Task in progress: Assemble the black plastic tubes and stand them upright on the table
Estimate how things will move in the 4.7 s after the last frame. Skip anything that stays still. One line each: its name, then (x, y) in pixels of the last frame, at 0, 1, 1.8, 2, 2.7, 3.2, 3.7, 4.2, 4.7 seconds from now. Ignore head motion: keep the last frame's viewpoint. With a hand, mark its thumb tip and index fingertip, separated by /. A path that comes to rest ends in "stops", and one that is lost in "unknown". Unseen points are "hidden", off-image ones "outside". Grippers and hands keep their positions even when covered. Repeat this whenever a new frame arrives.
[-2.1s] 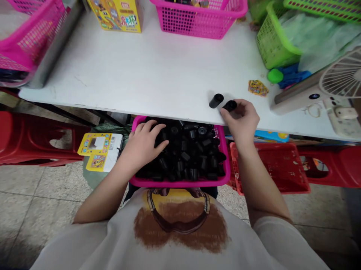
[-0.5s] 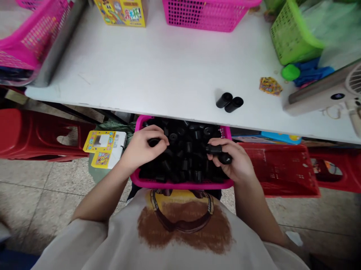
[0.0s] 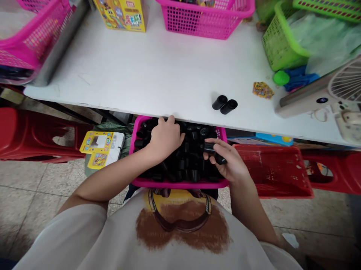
black plastic tube: (210, 149) (184, 152) (175, 165) (200, 111) (198, 103) stops
black plastic tube: hidden hidden (125, 141) (136, 140) (167, 136) (185, 144) (178, 156) (215, 109) (212, 107)
left hand: (184, 133)/(176, 133) (180, 151)/(180, 155) (133, 124)/(133, 126) (147, 137)/(146, 138) (172, 139)/(170, 135) (184, 145)/(186, 149) (182, 148)/(178, 161) (161, 154)/(163, 148) (162, 145)/(157, 142)
right hand: (212, 144)/(205, 143) (184, 157)/(178, 161) (171, 166)/(159, 161) (201, 116)/(198, 100) (211, 120)/(198, 119) (208, 138)/(208, 110) (183, 172)/(183, 135) (216, 112)/(205, 106) (187, 137)/(181, 134)

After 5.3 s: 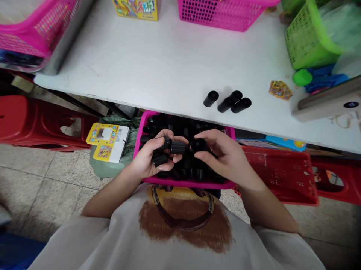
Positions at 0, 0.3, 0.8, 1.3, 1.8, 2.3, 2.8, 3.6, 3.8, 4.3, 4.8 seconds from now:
black plastic tube: (200, 146) (198, 151) (188, 158) (254, 122) (242, 108) stops
black plastic tube: hidden hidden hidden (157, 145) (168, 145) (173, 144) (183, 148) (220, 108) stops
black plastic tube: hidden hidden hidden hidden hidden hidden hidden hidden (169, 152) (174, 145) (187, 150)
left hand: (167, 138)/(169, 139) (169, 136)/(175, 136) (188, 145)/(181, 147) (162, 131)/(155, 133) (172, 141)/(167, 137) (180, 146)/(175, 141) (188, 151)/(181, 145) (166, 137)/(160, 125) (173, 153)/(159, 137) (173, 149)/(176, 143) (181, 149)/(174, 150)
right hand: (195, 153)/(194, 139) (192, 157)/(192, 144) (184, 161)/(176, 144) (243, 116)/(248, 110) (219, 130)/(223, 115) (200, 158)/(194, 155) (188, 159)/(185, 141) (212, 110)/(215, 98) (207, 123)/(211, 111) (194, 174)/(195, 165) (184, 166)/(185, 150)

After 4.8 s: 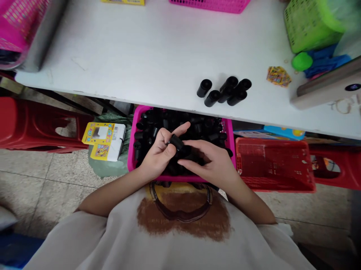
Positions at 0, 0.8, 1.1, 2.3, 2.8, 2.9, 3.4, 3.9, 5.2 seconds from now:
black plastic tube: (178, 145) (233, 109) (250, 98) (252, 90) stops
black plastic tube: hidden hidden hidden (190, 144) (200, 130) (199, 132) (223, 129) (189, 145) (177, 131)
left hand: (172, 144)/(167, 146) (167, 143)/(171, 118) (158, 147)/(155, 127) (167, 134)/(163, 127) (173, 126)/(181, 136) (174, 128)/(182, 138) (161, 120)/(171, 132) (153, 123)/(163, 130) (167, 138)/(169, 135)

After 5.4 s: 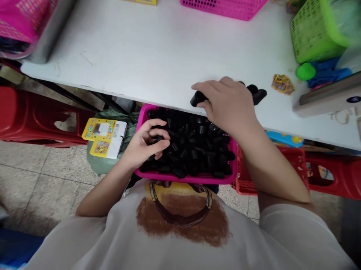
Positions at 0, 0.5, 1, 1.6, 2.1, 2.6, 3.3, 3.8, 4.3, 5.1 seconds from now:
black plastic tube: (157, 140) (162, 136) (171, 138) (173, 140) (184, 142) (169, 92) (171, 84) stops
black plastic tube: hidden hidden hidden hidden hidden (228, 132) (261, 93) (257, 96) stops
black plastic tube: hidden hidden hidden hidden hidden hidden (271, 99) (286, 111) (207, 146) (237, 113)
left hand: (172, 143)/(164, 125) (166, 141)/(167, 128) (176, 145)/(175, 133) (177, 147)/(176, 136) (182, 146)/(184, 138) (171, 100)/(166, 89) (181, 146)/(185, 141) (187, 135)/(190, 136) (182, 138)/(188, 137) (161, 124)/(160, 103)
right hand: (196, 102)/(190, 93) (194, 145)/(191, 135) (191, 145)/(185, 140) (193, 147)/(194, 148) (186, 149)/(183, 130) (213, 135)/(216, 119) (245, 100)/(258, 88) (261, 112)/(284, 101) (198, 159)/(208, 148) (223, 119)/(229, 102)

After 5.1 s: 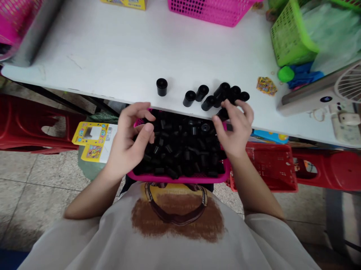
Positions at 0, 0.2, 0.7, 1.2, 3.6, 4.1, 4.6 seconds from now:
black plastic tube: (224, 114) (222, 103) (218, 103) (218, 103) hidden hidden hidden
black plastic tube: (141, 131) (150, 143) (160, 136) (179, 144) hidden hidden hidden
left hand: (152, 126)/(150, 106) (161, 146)/(150, 122) (170, 147)/(161, 123) (177, 145)/(172, 136) unknown
right hand: (214, 120)/(218, 103) (216, 108)/(219, 94) (187, 161)/(181, 153) (191, 143)/(192, 142) (222, 147)/(227, 143) (221, 147)/(226, 142) (227, 139)/(224, 135)

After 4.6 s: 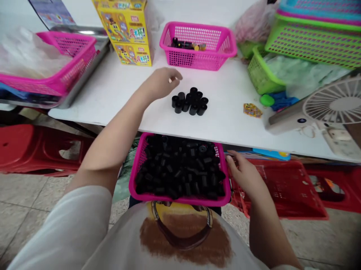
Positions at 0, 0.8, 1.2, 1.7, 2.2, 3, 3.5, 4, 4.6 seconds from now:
black plastic tube: hidden hidden hidden (169, 156) (181, 166) (159, 127) (162, 110) (159, 113) (159, 113)
handful of black plastic tube parts: hidden hidden hidden (193, 155) (194, 170) (215, 160) (217, 162) (214, 164) (204, 175)
left hand: (178, 84)/(181, 82) (187, 81)/(186, 81) (175, 159)/(175, 148) (173, 162)/(175, 152) (173, 176)/(182, 155) (168, 130)/(167, 119) (170, 114)/(163, 106) (166, 130)/(155, 116) (180, 185)/(184, 155)
right hand: (225, 158)/(223, 154) (195, 158)/(194, 145) (189, 163)/(183, 147) (188, 160)/(185, 152) (187, 171)/(191, 168) (227, 124)/(215, 149) (227, 127)/(215, 150) (218, 134)/(215, 153) (206, 137)/(200, 163)

